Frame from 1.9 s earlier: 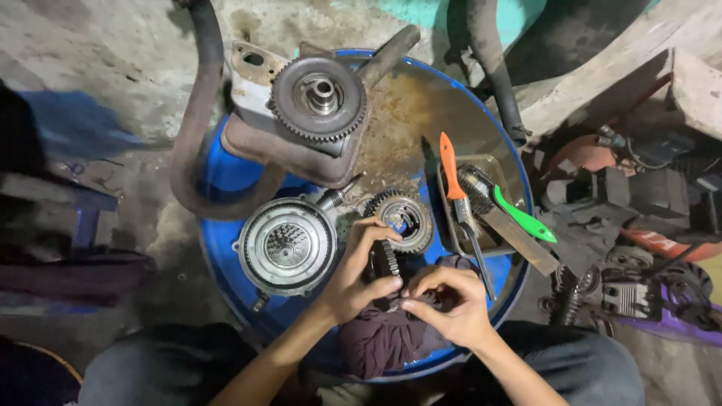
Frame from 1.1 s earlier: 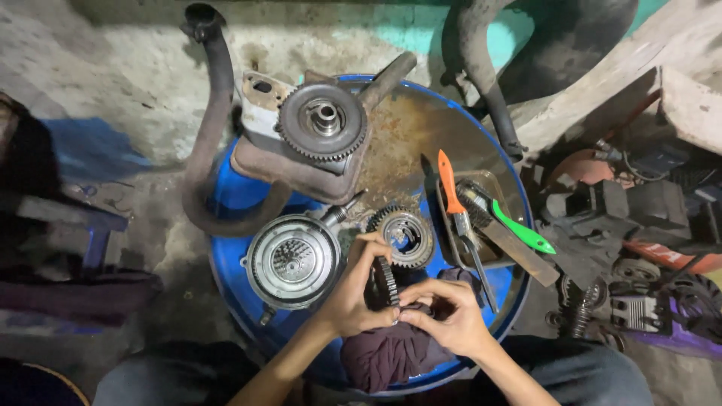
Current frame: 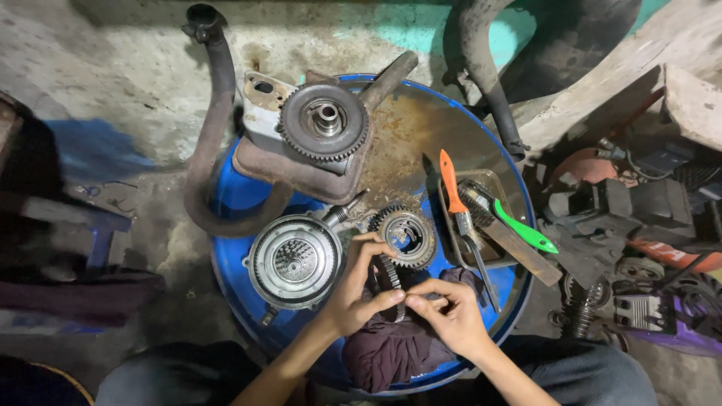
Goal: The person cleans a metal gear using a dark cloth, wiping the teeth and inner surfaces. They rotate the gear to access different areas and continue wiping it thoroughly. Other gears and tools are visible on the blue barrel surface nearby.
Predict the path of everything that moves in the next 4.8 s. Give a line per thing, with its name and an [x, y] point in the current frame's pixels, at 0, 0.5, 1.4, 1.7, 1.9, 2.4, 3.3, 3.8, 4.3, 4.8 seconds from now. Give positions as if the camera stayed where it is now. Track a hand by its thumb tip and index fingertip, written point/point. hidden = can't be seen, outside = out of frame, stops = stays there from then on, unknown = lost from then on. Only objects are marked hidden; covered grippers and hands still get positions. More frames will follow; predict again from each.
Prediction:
small dark abrasive scrap: [420, 301] [421, 309] [414, 310] [415, 310] [420, 306] [409, 309] [417, 307] [408, 321] [409, 313] [420, 312]
left hand: [398, 294]/[393, 257] [392, 292]/[393, 253] [400, 291]/[391, 259] [399, 293]/[392, 257] [399, 291]/[393, 253] [395, 284]/[390, 248] [395, 286]/[389, 248] [394, 282]/[386, 241] [390, 283]/[382, 234] [391, 279]/[381, 235]
right hand: [409, 299]/[405, 303] [408, 317]/[409, 304] [398, 314]/[400, 308] [404, 310]/[402, 308] [414, 304]/[414, 309] [395, 321]/[405, 296] [401, 308]/[399, 306] [388, 324]/[396, 317] [394, 315]/[397, 311] [405, 322]/[405, 312]

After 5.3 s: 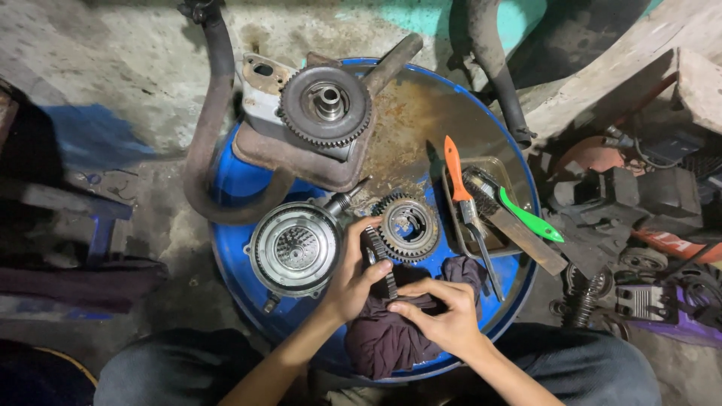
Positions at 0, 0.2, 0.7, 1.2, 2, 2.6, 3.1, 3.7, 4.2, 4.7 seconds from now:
dark metal ring gear: [379, 264] [381, 263] [381, 265] [385, 265] [380, 276] [379, 277] [378, 283] [369, 283] stops
small dark abrasive scrap: [408, 301] [411, 301] [402, 301] [405, 305] [410, 320] [409, 314] [437, 287] [402, 275] hidden hidden
left hand: [387, 262]/[380, 221] [388, 264]/[380, 221] [389, 266]/[382, 225] [394, 269]/[385, 225] [396, 289]/[381, 236] [395, 287]/[379, 236] [385, 315]/[392, 241] [352, 278]/[389, 237] stops
right hand: [389, 309]/[397, 295] [391, 308]/[398, 295] [385, 309]/[395, 292] [397, 304]/[404, 309] [404, 327]/[406, 312] [401, 320]/[404, 313] [429, 288]/[424, 281] [403, 283]/[400, 275] [374, 317]/[375, 313] [360, 292]/[362, 285]

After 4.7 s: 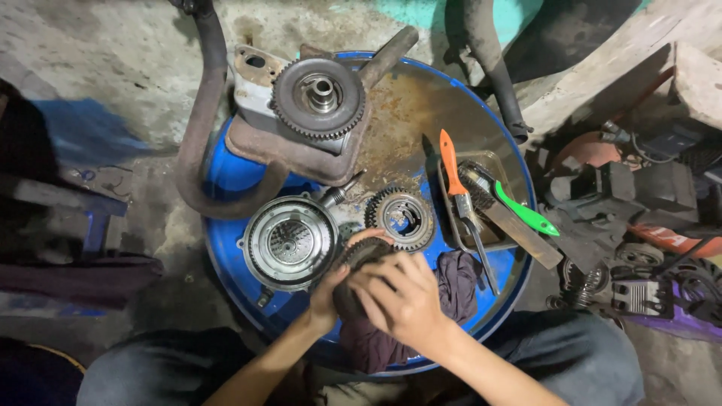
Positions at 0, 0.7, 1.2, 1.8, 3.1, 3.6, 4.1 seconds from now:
dark metal ring gear: [359, 276] [359, 277] [361, 276] [360, 279] [370, 287] [374, 285] [375, 284]
small dark abrasive scrap: hidden [395, 292] [387, 282] [377, 268] [400, 287] stops
left hand: [346, 269]/[380, 233] [352, 266]/[369, 231] [352, 268]/[375, 235] [356, 275]/[376, 236] [377, 305]/[382, 226] [396, 333]/[387, 236] [397, 335]/[386, 236]
right hand: [353, 286]/[355, 279] [383, 284]/[391, 289] [364, 318]/[357, 311] [379, 269]/[379, 266] [383, 282]/[390, 284] [384, 283]/[393, 279] [386, 273]/[396, 280]

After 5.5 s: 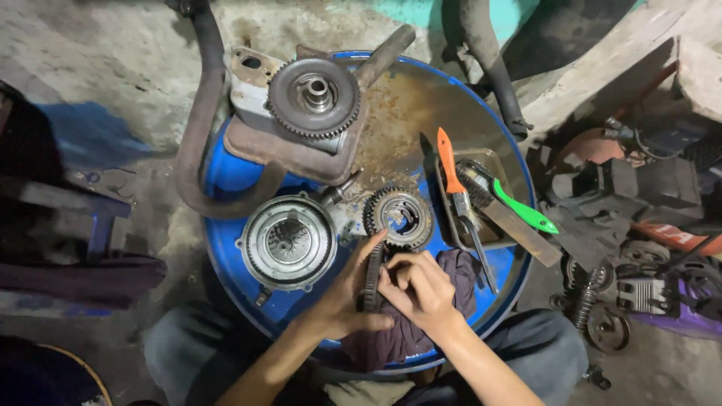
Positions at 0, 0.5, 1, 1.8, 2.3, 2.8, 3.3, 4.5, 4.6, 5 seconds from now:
left hand: [393, 324]/[384, 231] [391, 316]/[380, 229] [388, 313]/[379, 228] [388, 312]/[383, 228] [387, 312]/[383, 227] [384, 310]/[381, 228] stops
right hand: [382, 272]/[405, 290] [379, 275]/[398, 283] [377, 272]/[395, 282] [380, 271]/[398, 282] [381, 268]/[396, 280] [378, 267]/[393, 278] [377, 269]/[392, 279] [381, 266]/[395, 273] [380, 265]/[393, 270] [382, 276]/[391, 283]

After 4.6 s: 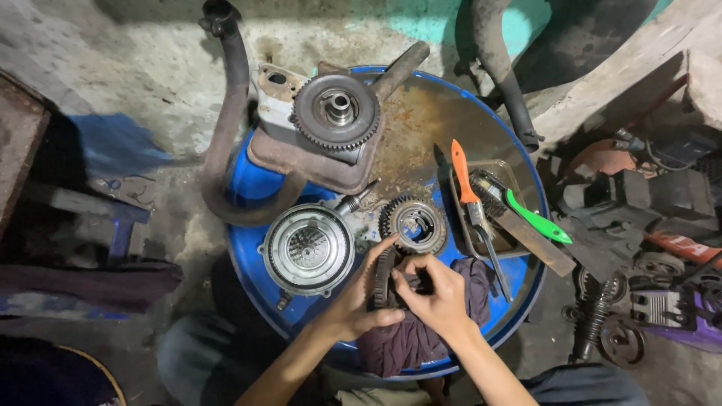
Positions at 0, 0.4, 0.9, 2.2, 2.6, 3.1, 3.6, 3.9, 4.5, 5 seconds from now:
dark metal ring gear: [384, 279] [382, 279] [390, 288] [397, 308] stops
small dark abrasive scrap: [408, 277] [410, 287] [415, 310] [424, 275] [418, 283] [420, 276] [429, 282] [418, 271] [409, 274] [401, 276]
left hand: [403, 315]/[399, 236] [400, 315]/[398, 236] [410, 337]/[404, 238] [421, 347]/[396, 254] [425, 341]/[383, 263] [422, 341]/[389, 260] [422, 341]/[388, 260] [426, 339]/[386, 261] [422, 356]/[361, 260] [422, 357]/[363, 259]
right hand: [398, 272]/[411, 276] [399, 283]/[408, 289] [396, 309]/[395, 313] [415, 274]/[416, 270] [414, 286]/[413, 281] [411, 277]/[410, 274] [429, 286]/[422, 280] [415, 273]/[409, 268] [381, 284]/[380, 284] [399, 276]/[398, 275]

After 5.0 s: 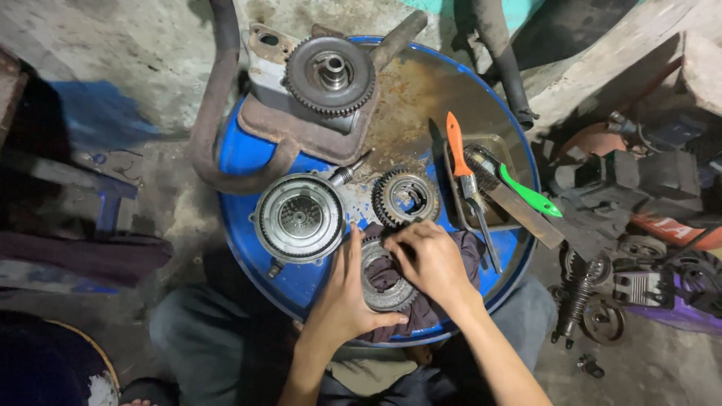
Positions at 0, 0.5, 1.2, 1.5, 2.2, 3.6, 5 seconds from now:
small dark abrasive scrap: [391, 245] [394, 246] [396, 247] [378, 242] [413, 288] [418, 280] [411, 284]
left hand: [410, 321]/[354, 226] [389, 302]/[351, 226] [409, 317]/[361, 227] [410, 319]/[360, 225] [408, 320]/[364, 226] [399, 321]/[360, 237] [379, 320]/[365, 245]
right hand: [389, 244]/[389, 243] [368, 297]/[376, 300] [398, 247]/[392, 243] [381, 244]/[381, 242] [418, 294]/[412, 287] [416, 284]/[418, 283] [412, 291]/[412, 290]

